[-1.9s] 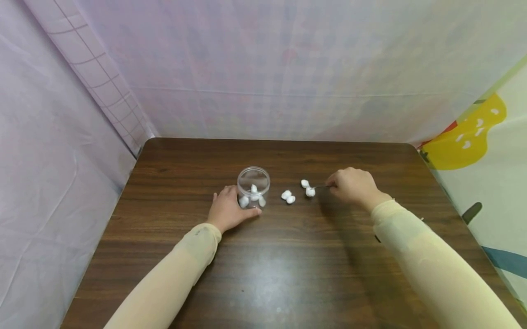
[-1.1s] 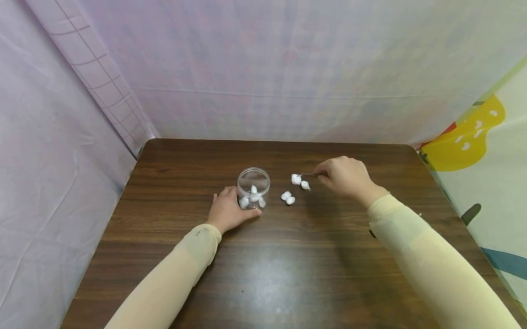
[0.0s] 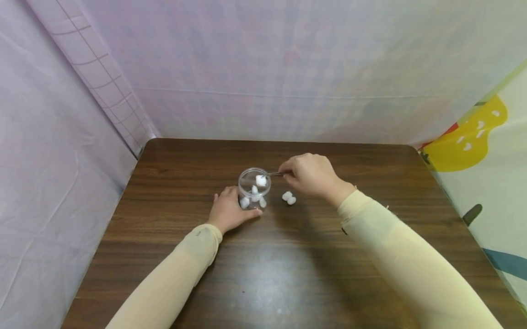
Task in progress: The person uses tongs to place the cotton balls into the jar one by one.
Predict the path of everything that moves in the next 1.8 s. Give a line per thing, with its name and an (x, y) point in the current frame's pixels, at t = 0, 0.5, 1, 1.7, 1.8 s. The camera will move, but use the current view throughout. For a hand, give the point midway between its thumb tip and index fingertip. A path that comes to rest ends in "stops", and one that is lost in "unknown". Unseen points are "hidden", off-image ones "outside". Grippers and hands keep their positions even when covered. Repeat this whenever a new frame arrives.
metal tongs: (276, 174) (276, 176) (275, 177) (312, 173) (314, 177)
right hand: (289, 173) (290, 175) (290, 176) (321, 174) (326, 177)

